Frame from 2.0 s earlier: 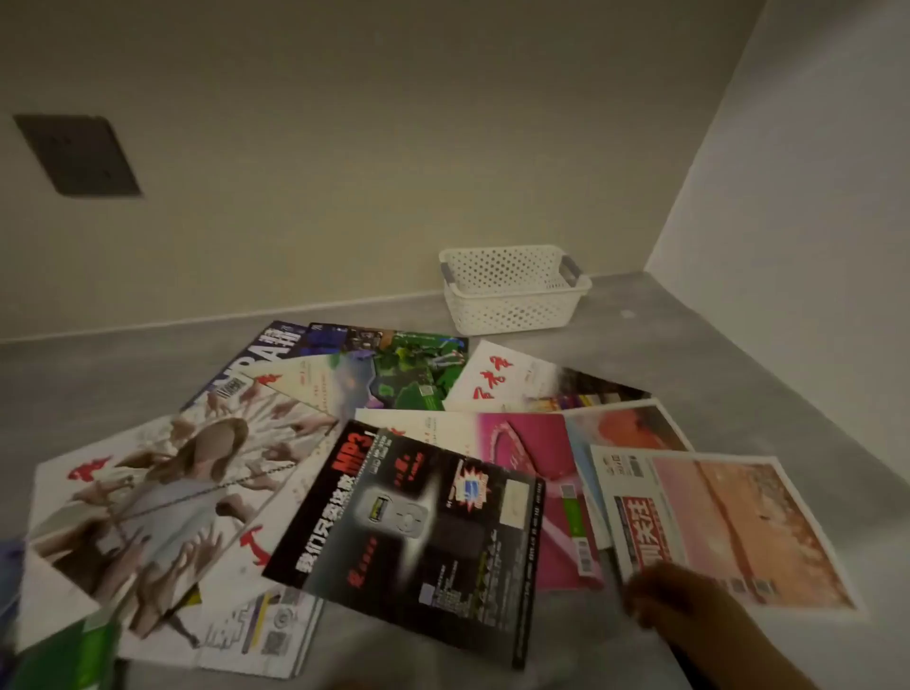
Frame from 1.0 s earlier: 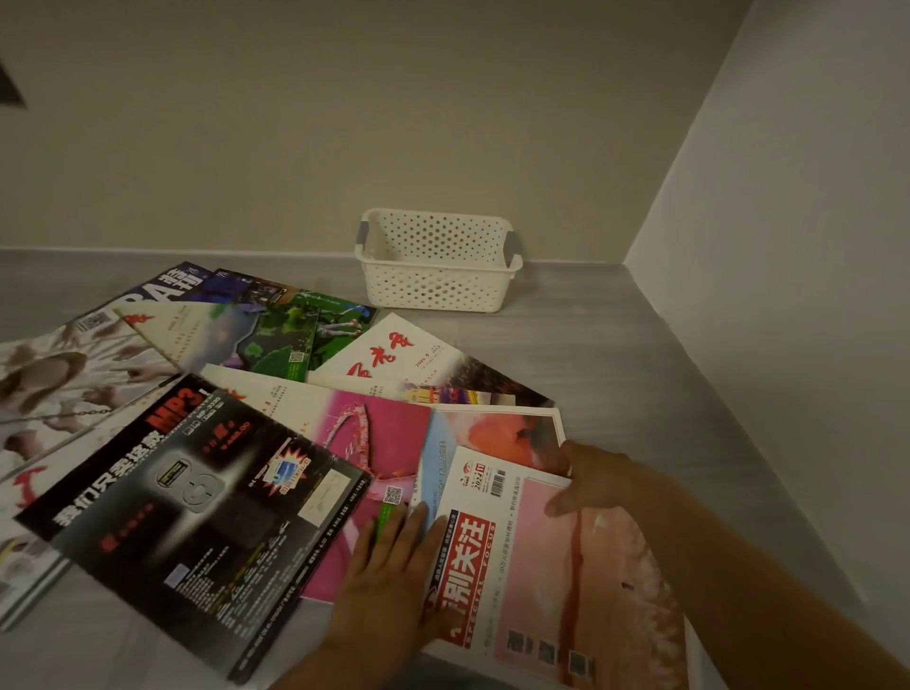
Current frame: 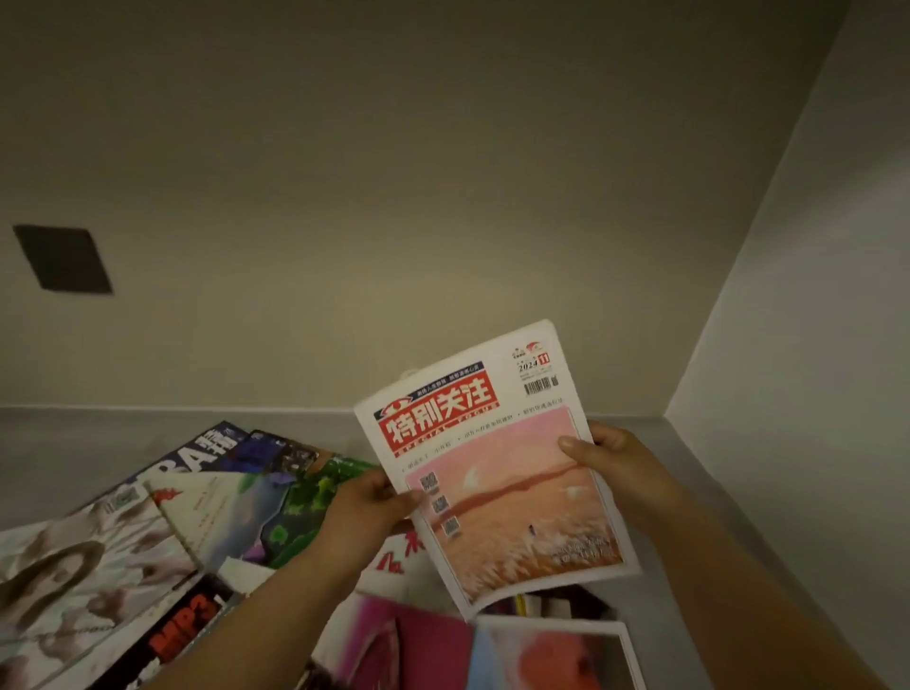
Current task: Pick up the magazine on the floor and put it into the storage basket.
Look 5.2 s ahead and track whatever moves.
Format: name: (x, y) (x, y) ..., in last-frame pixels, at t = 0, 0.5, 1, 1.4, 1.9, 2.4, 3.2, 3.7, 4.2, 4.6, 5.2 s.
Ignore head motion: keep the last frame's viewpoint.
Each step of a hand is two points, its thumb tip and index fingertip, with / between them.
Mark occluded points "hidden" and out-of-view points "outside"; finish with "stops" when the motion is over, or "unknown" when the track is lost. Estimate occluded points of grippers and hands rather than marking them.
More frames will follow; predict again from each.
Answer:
Special Focus magazine with pink field cover: (498, 477) (470, 312) (466, 346) (466, 348) (469, 345) (472, 354) (472, 354) (472, 354) (472, 354) hidden hidden
white and magenta magazine: (367, 640) (367, 640) (367, 640) (367, 640) (367, 640) (367, 640) (350, 684) (356, 661) (468, 538) (486, 336) (484, 329)
left hand: (420, 494)/(428, 478) (412, 319)/(415, 307) (416, 341)/(420, 337) (417, 339)/(420, 335) (410, 356)/(409, 356) (389, 552)/(403, 557) outside outside (345, 519)/(339, 500) (390, 310)/(398, 291) (425, 301)/(430, 291)
right hand: (553, 440)/(539, 433) (528, 321)/(519, 309) (512, 359)/(503, 349) (511, 360)/(504, 351) (524, 366)/(544, 353) (529, 538)/(524, 516) (359, 622)/(370, 573) (388, 579)/(380, 566) (540, 487)/(528, 479) (575, 360)/(566, 346) (537, 368)/(536, 367)

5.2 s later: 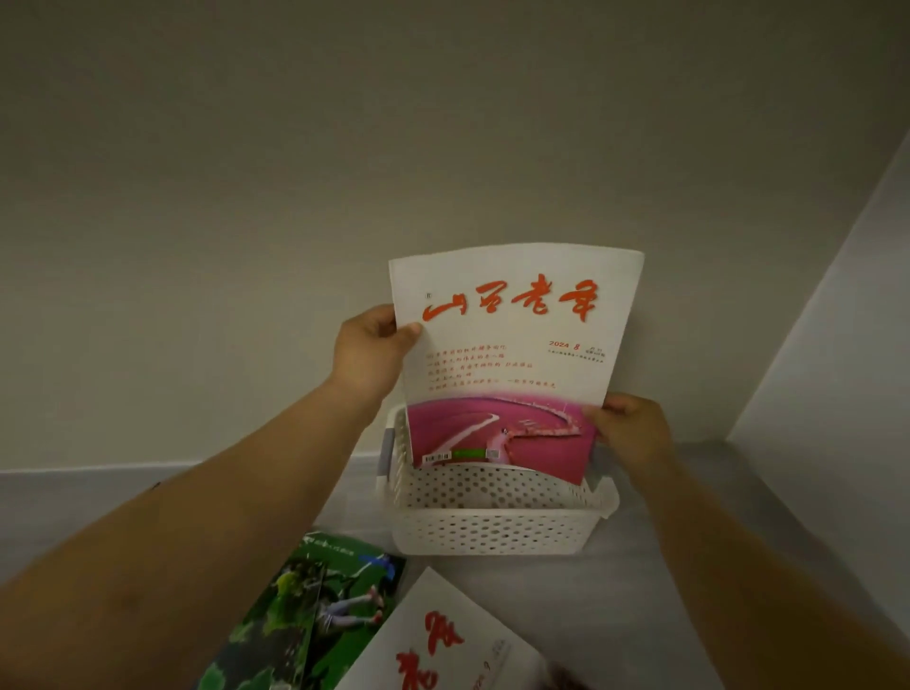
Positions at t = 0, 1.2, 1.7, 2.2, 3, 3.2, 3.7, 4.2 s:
white and magenta magazine: (508, 367) (488, 367) (461, 452) stops
black MP3 advert magazine: outside outside outside outside outside (312, 536) (509, 337) (482, 394)
left hand: (415, 320)/(421, 304) (402, 345)/(395, 338) outside outside outside (82, 416)/(35, 411) (416, 311)/(422, 292) (411, 372)/(414, 359)
right hand: (578, 404)/(575, 400) (542, 409)/(574, 379) (442, 675)/(452, 595) outside outside (453, 564)/(431, 580) (568, 408)/(558, 395) (540, 428)/(532, 409)

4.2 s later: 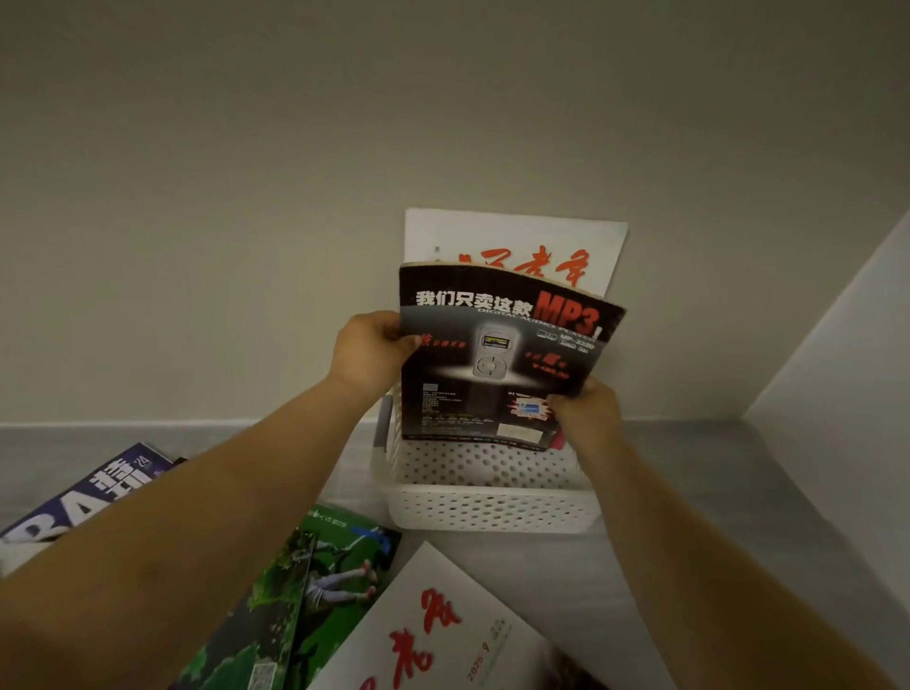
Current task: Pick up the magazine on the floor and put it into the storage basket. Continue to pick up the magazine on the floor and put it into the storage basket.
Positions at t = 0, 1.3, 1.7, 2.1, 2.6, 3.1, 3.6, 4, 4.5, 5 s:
black MP3 advert magazine: (493, 363) (503, 431) (503, 431) (503, 431) (503, 431) (503, 431) (503, 431) (503, 431) (503, 431) hidden
Special Focus magazine with blue and red sky cover: outside outside outside hidden hidden outside (540, 289) (499, 370) (494, 357) (490, 349)
left hand: (414, 335)/(418, 321) outside/(341, 660) outside outside outside (400, 552)/(393, 546) (425, 182)/(427, 162) (426, 295)/(425, 277) (407, 322)/(402, 314) (400, 319)/(397, 315)
right hand: (552, 401)/(545, 381) outside/(503, 596) outside outside outside (697, 561)/(680, 550) (632, 309)/(627, 284) (567, 385)/(569, 368) (558, 372)/(557, 357) (556, 362)/(558, 344)

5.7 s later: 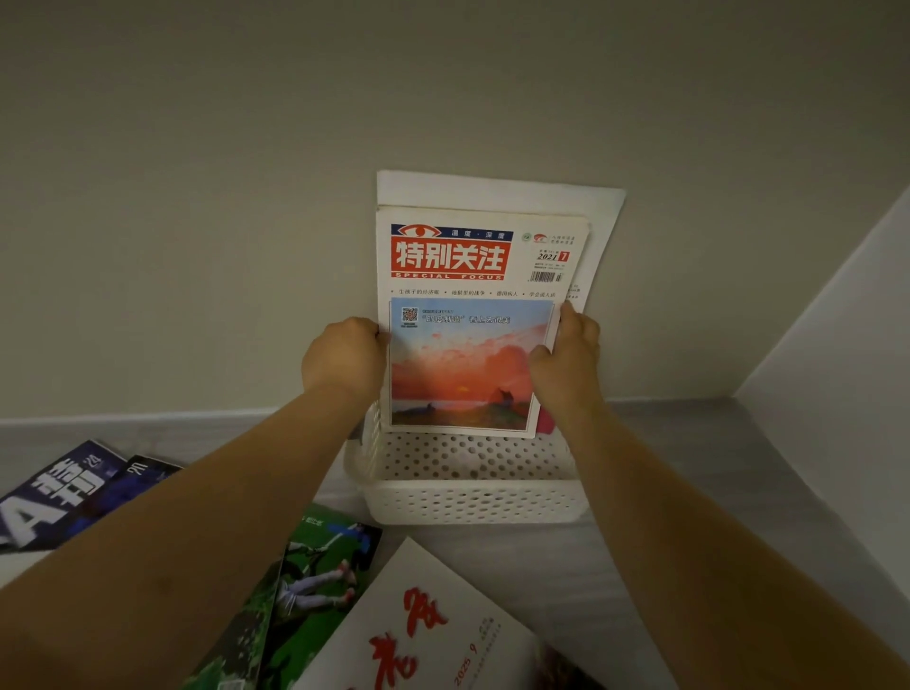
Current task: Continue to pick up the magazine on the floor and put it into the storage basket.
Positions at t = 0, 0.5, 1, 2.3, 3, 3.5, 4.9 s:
white magazine with purple night scene: outside outside outside outside (475, 658) (530, 269) (487, 314)
left hand: (380, 323)/(376, 341) (364, 386)/(352, 361) outside outside outside (243, 153)/(254, 85) (377, 293)/(379, 280)
right hand: (538, 344)/(560, 294) (597, 410)/(620, 360) outside outside outside (695, 344)/(685, 353) (559, 310)/(561, 290)

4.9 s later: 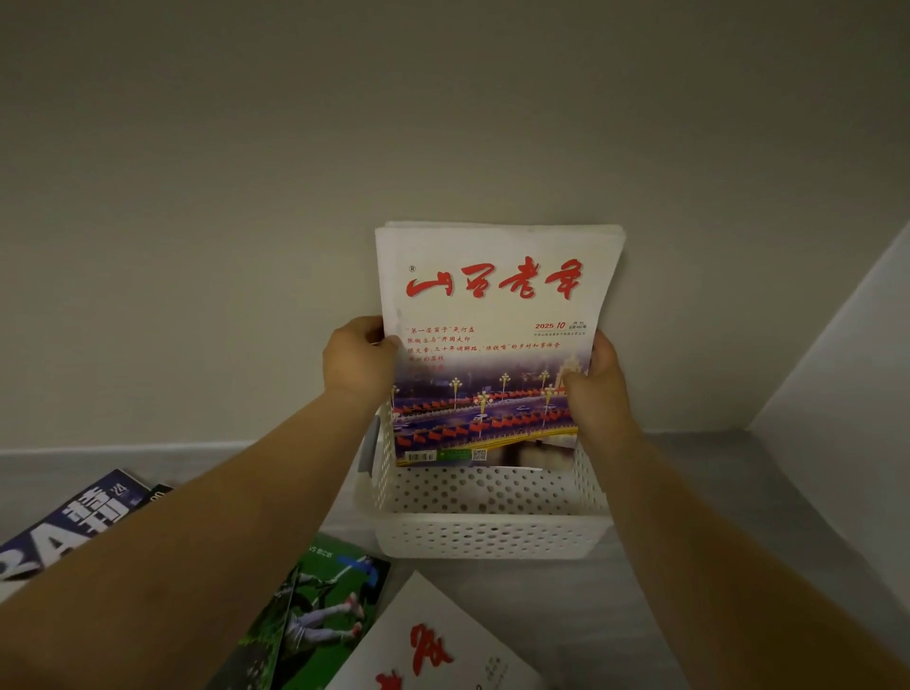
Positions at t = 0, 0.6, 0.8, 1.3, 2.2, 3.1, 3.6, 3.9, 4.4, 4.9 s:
white magazine with brown forest scene: (448, 662) (448, 662) (448, 662) (448, 662) outside (564, 390) (520, 316) (505, 360) (493, 358) (496, 354)
left hand: (387, 331)/(390, 318) (375, 404)/(365, 380) (369, 528)/(378, 504) outside outside (324, 411)/(362, 333) (383, 292)/(399, 261) (394, 334)/(408, 310) (393, 324)/(372, 301) (394, 323)/(390, 329)
right hand: (562, 345)/(564, 326) (585, 408)/(613, 364) (601, 499)/(606, 432) outside outside (725, 527)/(700, 492) (605, 391)/(597, 376) (579, 410)/(573, 401) (572, 399)/(577, 353) (564, 391)/(575, 348)

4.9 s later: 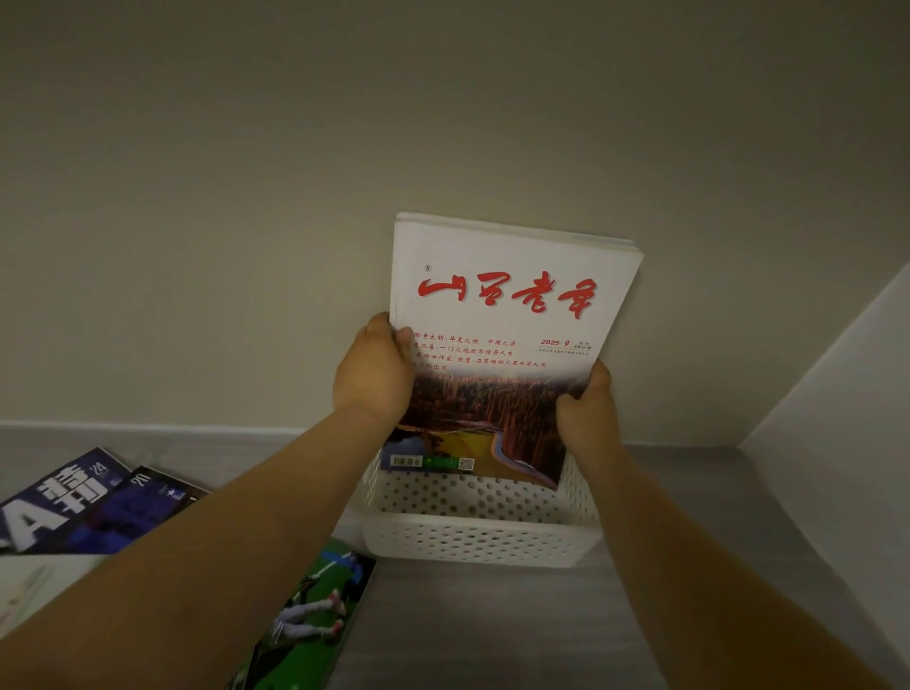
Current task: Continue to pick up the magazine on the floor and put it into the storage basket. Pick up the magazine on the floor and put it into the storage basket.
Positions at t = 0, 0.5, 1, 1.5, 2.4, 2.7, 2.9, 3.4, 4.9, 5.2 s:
magazine with girl and reaching hands: outside outside outside outside outside outside outside (201, 644) (492, 376) (485, 394)
left hand: (398, 317)/(392, 324) (294, 467)/(308, 434) outside outside outside outside outside outside/(50, 619) (410, 370)/(408, 357) (405, 385)/(391, 381)
right hand: (564, 398)/(577, 355) (542, 470)/(554, 406) outside outside outside outside outside (225, 665)/outside (555, 419)/(548, 403) (526, 420)/(530, 405)

